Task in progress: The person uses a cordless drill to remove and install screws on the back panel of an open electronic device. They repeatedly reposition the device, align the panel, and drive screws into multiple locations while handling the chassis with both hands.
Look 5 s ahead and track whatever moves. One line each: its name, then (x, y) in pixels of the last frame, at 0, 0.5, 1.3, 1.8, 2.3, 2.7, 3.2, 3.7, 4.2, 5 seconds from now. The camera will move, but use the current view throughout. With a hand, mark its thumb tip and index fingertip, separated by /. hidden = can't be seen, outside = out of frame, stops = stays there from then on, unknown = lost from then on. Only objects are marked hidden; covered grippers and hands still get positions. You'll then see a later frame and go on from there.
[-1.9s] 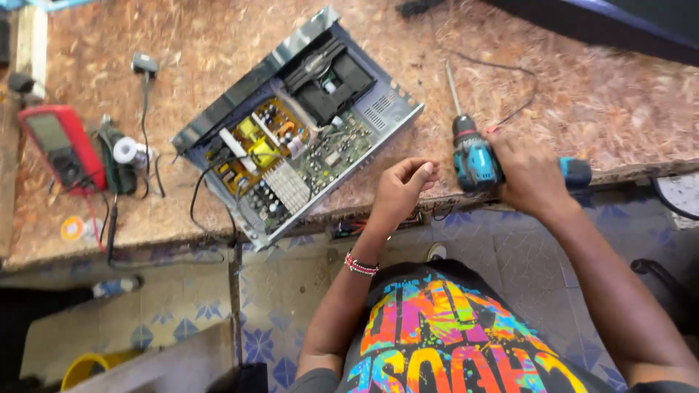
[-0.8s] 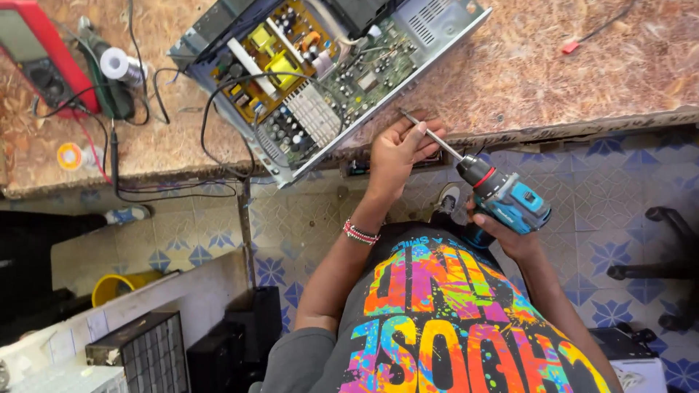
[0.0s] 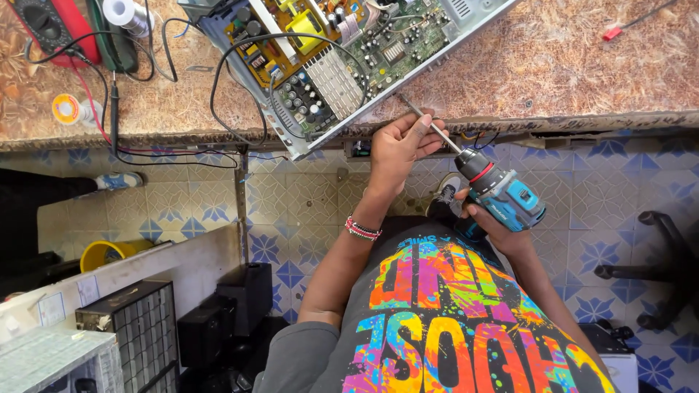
teal cordless drill: (500, 196) (495, 200) (489, 199) (469, 209) (466, 209) (469, 209) (466, 211) (473, 215) (455, 221) (474, 208)
open DVD player chassis: (344, 38) (344, 38) (344, 38) (345, 22) (342, 18) (335, 28) (333, 30) (332, 29) (327, 48) (327, 48)
left hand: (429, 119)/(434, 112) (427, 119)/(430, 117) (411, 132)/(411, 132) (379, 113)/(382, 92) (375, 106)/(385, 88) (357, 107)/(382, 94) (358, 107)/(380, 94) (357, 101)/(382, 78) (360, 184)/(366, 178) (390, 153)/(401, 137)
right hand: (471, 208)/(464, 199) (464, 207)/(454, 199) (465, 207)/(457, 199) (448, 211)/(431, 208) (439, 213)/(436, 204) (442, 212)/(441, 200) (440, 215)/(440, 194) (448, 219)/(448, 198) (431, 229)/(429, 212) (445, 216)/(448, 184)

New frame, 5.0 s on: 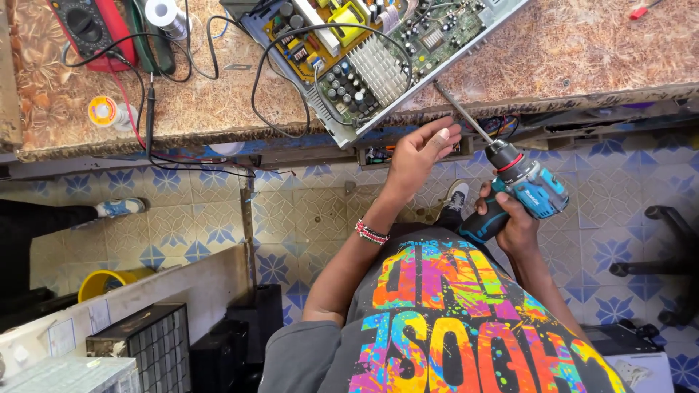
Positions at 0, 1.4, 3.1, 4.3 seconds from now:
teal cordless drill: (526, 188) (530, 185) hidden (604, 165)
left hand: (447, 132)/(452, 118) (444, 130)/(453, 117) (415, 119)/(433, 110) (465, 85)/(469, 79)

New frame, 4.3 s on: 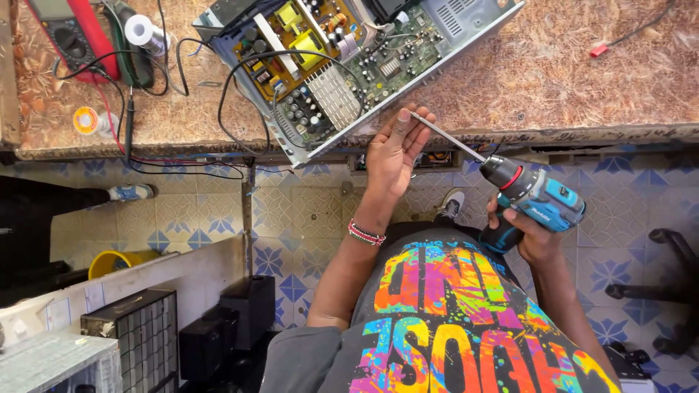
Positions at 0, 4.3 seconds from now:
teal cordless drill: (535, 199) (551, 93)
left hand: (407, 113)/(415, 106) (364, 173)/(360, 163)
right hand: (500, 215)/(495, 201) (552, 116)/(523, 124)

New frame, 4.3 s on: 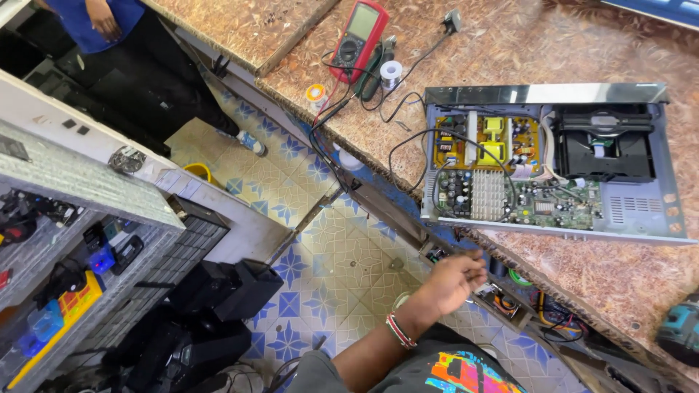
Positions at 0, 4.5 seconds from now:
open DVD player chassis: (548, 162) (571, 148)
left hand: (479, 264)/(481, 255) (447, 217)/(439, 214)
right hand: (672, 350)/(632, 336) (696, 265)/(696, 262)

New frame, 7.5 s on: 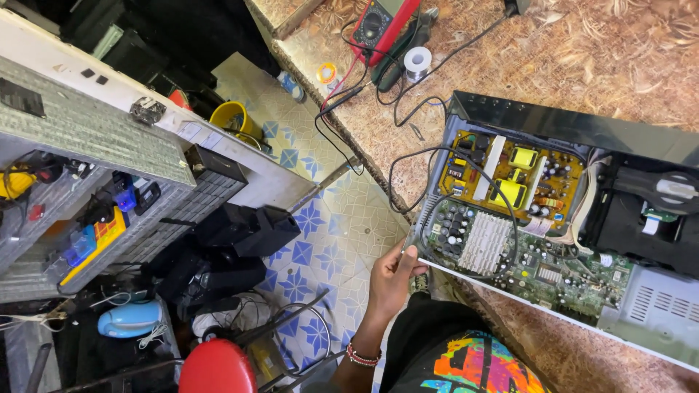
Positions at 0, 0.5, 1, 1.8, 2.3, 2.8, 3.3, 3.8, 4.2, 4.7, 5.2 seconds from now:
open DVD player chassis: (562, 218) (568, 221) (577, 224) (563, 217) (572, 221) (597, 212) (582, 205) (577, 204) (576, 205) (579, 202) (574, 207)
left hand: (409, 251)/(410, 236) (414, 251)/(412, 235) (415, 249)/(414, 233) (425, 247)/(422, 233) (491, 261)/(466, 218) (686, 370)/outside outside outside (679, 366)/outside (698, 374)/outside (694, 376)/outside

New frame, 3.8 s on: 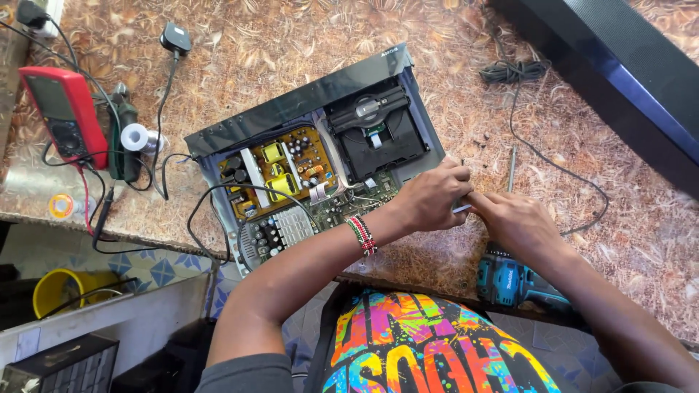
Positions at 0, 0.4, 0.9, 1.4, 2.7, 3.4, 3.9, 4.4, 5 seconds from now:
open DVD player chassis: (325, 166) (326, 167) (328, 163) (327, 169) (324, 181) (327, 175) (344, 166) (352, 163) (355, 158)
left hand: (465, 214)/(456, 204) (455, 218)/(470, 192) (465, 214)/(466, 200) (465, 216)/(462, 201) (451, 220)/(447, 218) (455, 218)/(443, 227) (457, 218)/(464, 202) (461, 232)/(458, 219) (444, 220)/(445, 218)
right hand: (478, 209)/(470, 202) (472, 212)/(468, 200) (476, 210)/(468, 205) (479, 211)/(465, 203) (462, 194)/(466, 203) (462, 177)/(451, 181) unknown

